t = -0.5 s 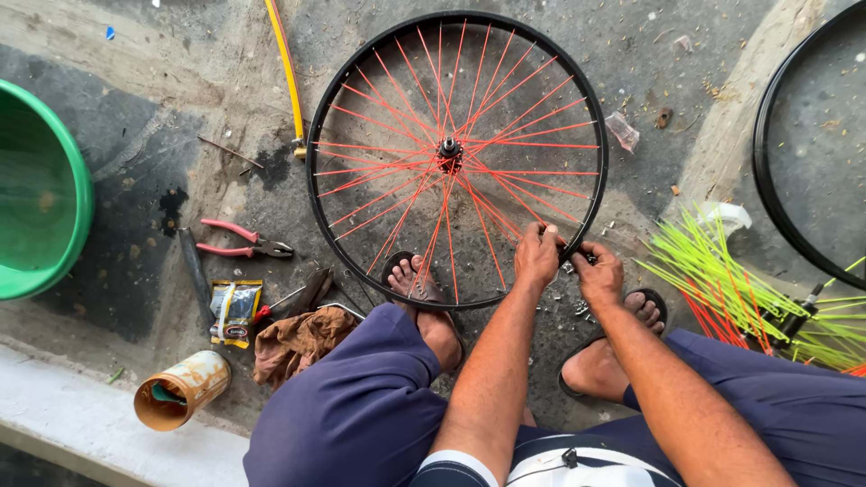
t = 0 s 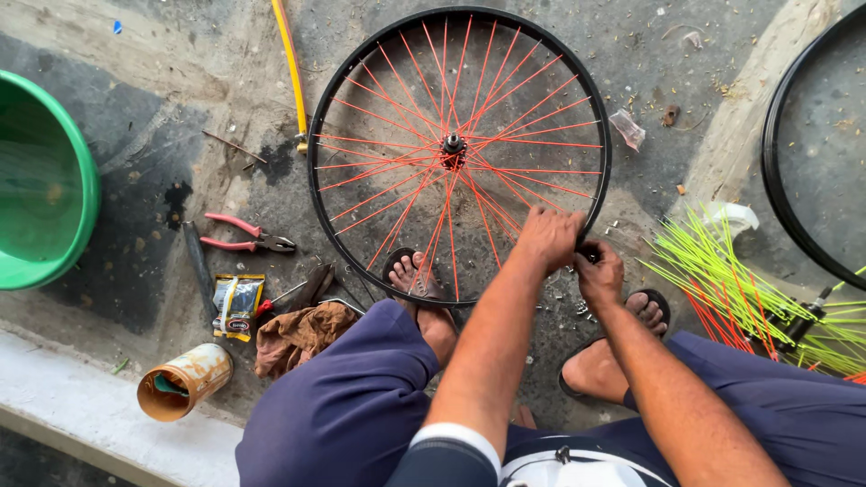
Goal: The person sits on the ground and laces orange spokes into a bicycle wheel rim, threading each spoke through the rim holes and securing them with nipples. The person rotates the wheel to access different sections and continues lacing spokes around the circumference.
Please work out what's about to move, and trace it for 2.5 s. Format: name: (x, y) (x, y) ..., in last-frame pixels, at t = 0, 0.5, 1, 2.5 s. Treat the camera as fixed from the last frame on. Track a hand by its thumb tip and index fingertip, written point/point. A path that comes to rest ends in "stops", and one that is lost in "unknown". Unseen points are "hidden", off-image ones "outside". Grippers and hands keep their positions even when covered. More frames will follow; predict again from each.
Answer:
left hand: (568, 240)/(573, 227) (544, 249)/(555, 241) (561, 241)/(558, 240) (556, 227)/(560, 225)
right hand: (574, 254)/(580, 247) (584, 274)/(584, 263) (580, 283)/(581, 273) (571, 287)/(571, 273)

